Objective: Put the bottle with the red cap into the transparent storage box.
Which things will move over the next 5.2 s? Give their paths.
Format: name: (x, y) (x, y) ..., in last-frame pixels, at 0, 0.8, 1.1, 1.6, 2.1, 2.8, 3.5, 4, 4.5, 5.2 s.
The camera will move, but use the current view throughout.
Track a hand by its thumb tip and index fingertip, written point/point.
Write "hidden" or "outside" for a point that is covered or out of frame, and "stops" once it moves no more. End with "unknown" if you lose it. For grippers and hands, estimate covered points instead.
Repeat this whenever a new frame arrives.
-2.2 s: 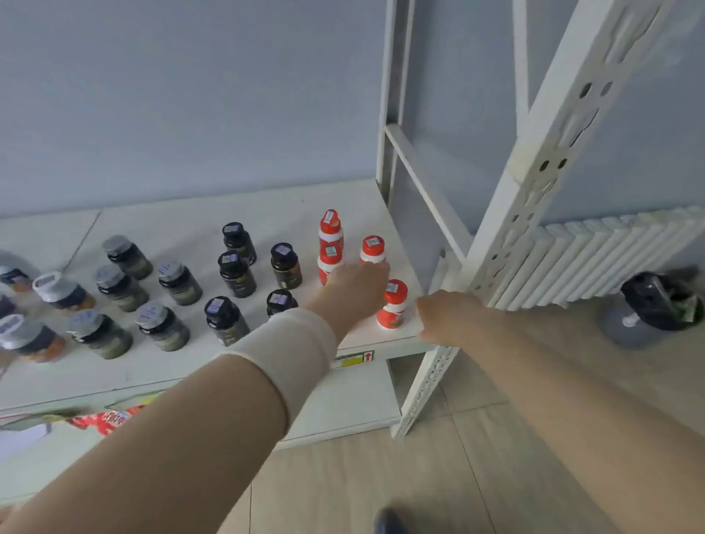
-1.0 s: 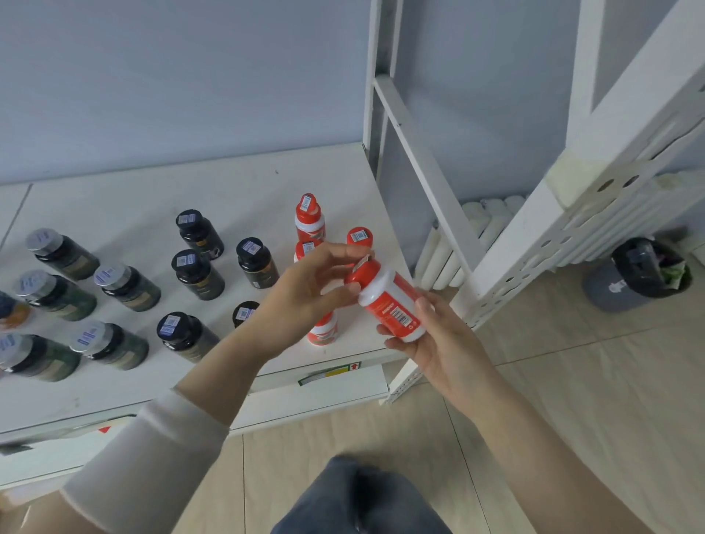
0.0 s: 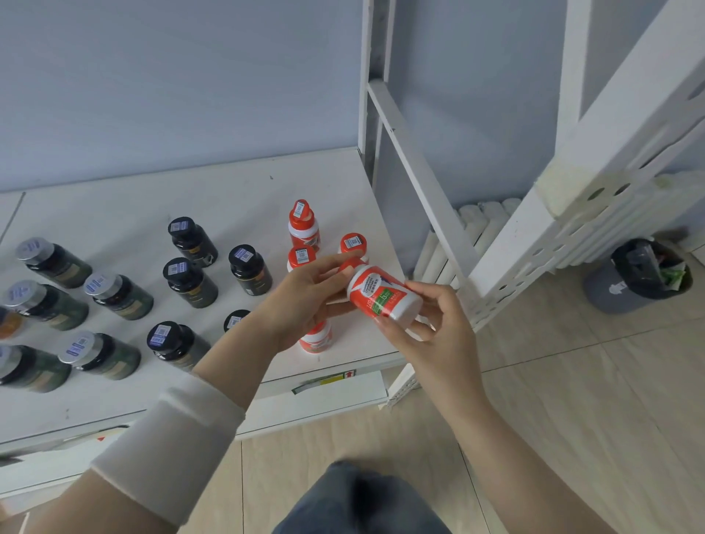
red-capped white bottle: (381, 294) (377, 314) (370, 310) stops
red-capped white bottle: (315, 336) (315, 336) (330, 335) (255, 343) (225, 346) (270, 314) (309, 325) stops
red-capped white bottle: (354, 247) (354, 247) (354, 247) (354, 247) (354, 247) (354, 247) (354, 247) (359, 257) (345, 211) (348, 216)
left hand: (353, 269)/(367, 257) (383, 316)/(391, 283) (332, 323)/(319, 284) (268, 307)/(275, 285) (242, 326)/(254, 296) (259, 292)/(269, 276) (314, 331)/(328, 297) (363, 251)/(361, 222) (310, 191)/(315, 185) (312, 212)/(321, 184)
right hand: (374, 321)/(404, 285) (403, 356)/(401, 330) (382, 362)/(387, 327) (307, 341)/(318, 306) (291, 351)/(309, 305) (288, 343)/(316, 295) (367, 314)/(373, 271) (369, 286)/(371, 254) (355, 221)/(365, 192) (357, 245)/(375, 208)

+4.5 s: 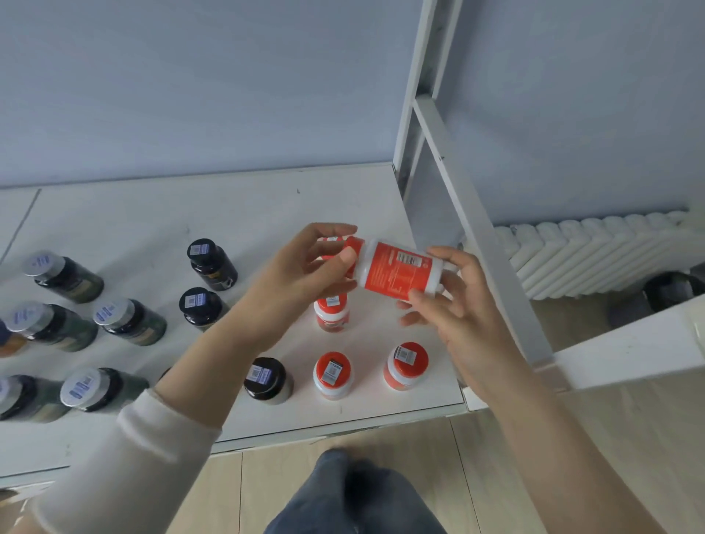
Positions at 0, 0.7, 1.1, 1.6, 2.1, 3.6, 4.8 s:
red-capped white bottle: (394, 270) (397, 276) (399, 267) (392, 299) (383, 302) stops
red-capped white bottle: (332, 312) (332, 312) (332, 312) hidden hidden (334, 282) (337, 300)
left hand: (358, 248)/(361, 233) (357, 269)/(370, 235) (360, 260)/(378, 243) (396, 297)/(409, 265) (390, 304)/(396, 254) (291, 284)/(292, 250) (334, 303)/(345, 267)
right hand: (409, 287)/(421, 249) (408, 314)/(431, 269) (394, 289)/(430, 246) (418, 324)/(428, 290) (416, 318)/(425, 287) (332, 322)/(347, 269) (384, 306)/(395, 266)

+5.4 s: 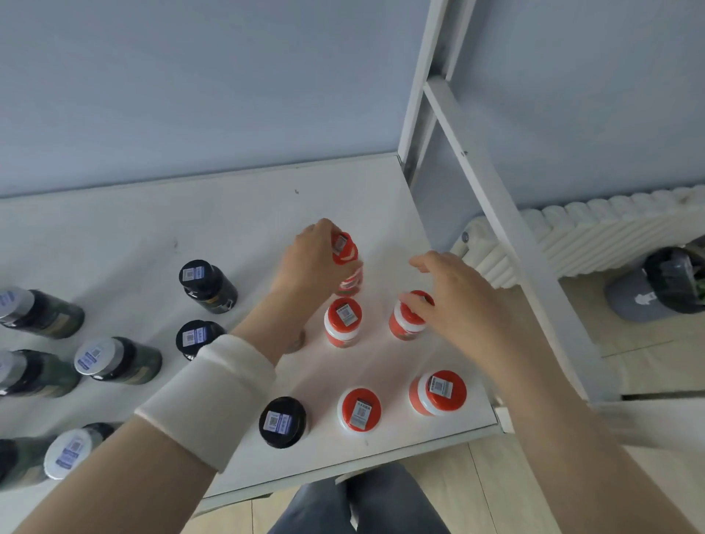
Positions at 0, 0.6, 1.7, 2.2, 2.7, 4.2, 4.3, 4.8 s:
red-capped white bottle with loose flip lid: (345, 261) (359, 264) (352, 271) (352, 276) (178, 351) hidden hidden outside
left hand: (359, 256)/(336, 231) (362, 279)/(358, 213) (326, 236)/(351, 240) (339, 233)/(348, 241) (217, 352)/(169, 313) unknown
right hand: (398, 286)/(406, 248) (352, 307)/(375, 249) (353, 301)/(371, 267) (353, 304)/(366, 284) (283, 384)/(275, 310) unknown

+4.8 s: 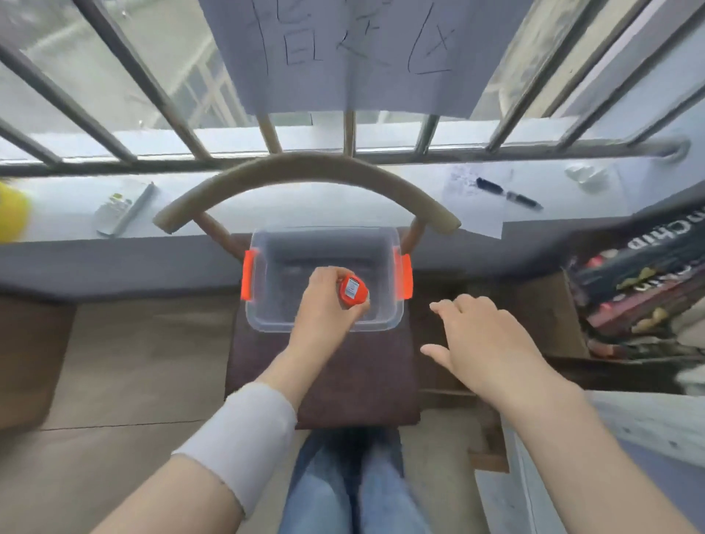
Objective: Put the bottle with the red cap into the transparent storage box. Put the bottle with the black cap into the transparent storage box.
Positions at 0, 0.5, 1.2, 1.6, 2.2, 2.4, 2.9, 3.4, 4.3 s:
red-capped white bottle with loose flip lid: (351, 294) (368, 263) (370, 265) (370, 265) hidden hidden hidden hidden hidden
left hand: (369, 302)/(355, 276) (378, 266)/(364, 250) (378, 376)/(377, 334) outside unknown
right hand: (413, 332)/(427, 295) (403, 275)/(413, 254) (451, 381)/(475, 345) outside unknown

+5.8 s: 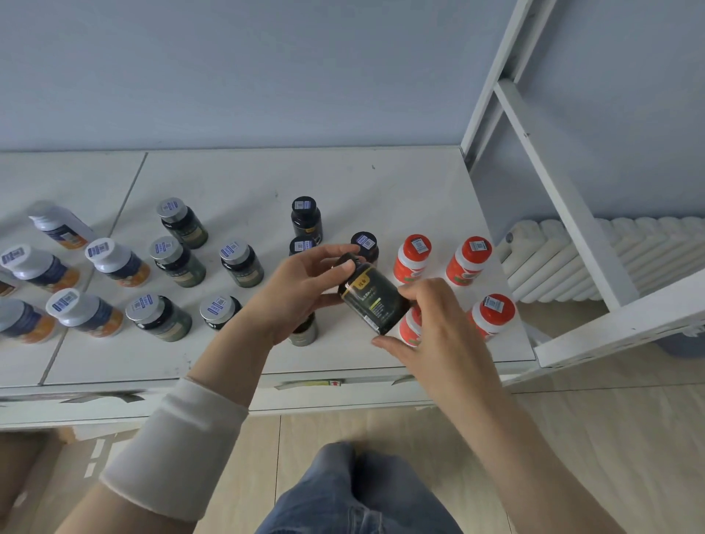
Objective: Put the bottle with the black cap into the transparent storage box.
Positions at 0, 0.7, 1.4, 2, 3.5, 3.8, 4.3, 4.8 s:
black-capped dark bottle: (371, 294) (363, 316) hidden hidden (360, 317) stops
black-capped dark bottle: (303, 330) (303, 330) (296, 281) (287, 283) (300, 310) stops
black-capped dark bottle: (363, 248) (363, 248) (363, 248) (363, 248) (363, 248) (363, 248) (384, 215) (364, 220)
left hand: (355, 267)/(363, 251) (375, 320)/(373, 289) (248, 278)/(252, 251) (242, 272)/(251, 249) (305, 319)/(310, 288) (364, 255)/(359, 223) (365, 199)/(367, 178) (335, 205)/(339, 181)
right hand: (368, 350)/(401, 298) (413, 321)/(416, 265) (304, 284)/(302, 274) (285, 306)/(305, 261) (360, 288)/(379, 246) (388, 272)/(402, 235) (399, 193)/(393, 182) (370, 237)/(380, 196)

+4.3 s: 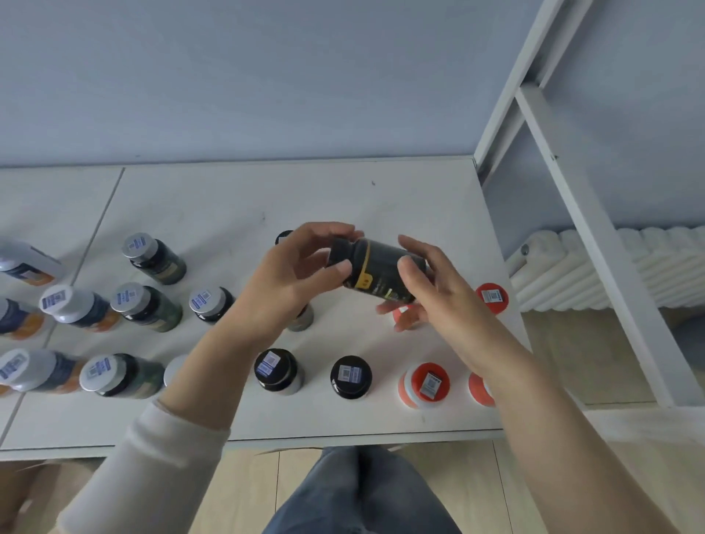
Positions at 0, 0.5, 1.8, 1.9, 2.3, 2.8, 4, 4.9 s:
black-capped dark bottle: (378, 269) (352, 281) (355, 300) stops
black-capped dark bottle: (301, 317) (301, 317) (301, 317) (301, 317) (296, 306) (229, 298) (261, 292) (281, 298)
left hand: (351, 266)/(355, 234) (311, 278)/(319, 243) (358, 301)/(367, 275) (359, 300)/(367, 273) (309, 299)/(295, 266) (202, 288)/(220, 259) (237, 270)/(243, 243) (297, 255)/(290, 228)
right hand: (394, 260)/(388, 233) (358, 313)/(369, 263) (413, 313)/(415, 258) (413, 313)/(415, 257) (383, 305)/(390, 254) (251, 304)/(260, 279) (266, 335)/(291, 277) (330, 279)/(350, 241)

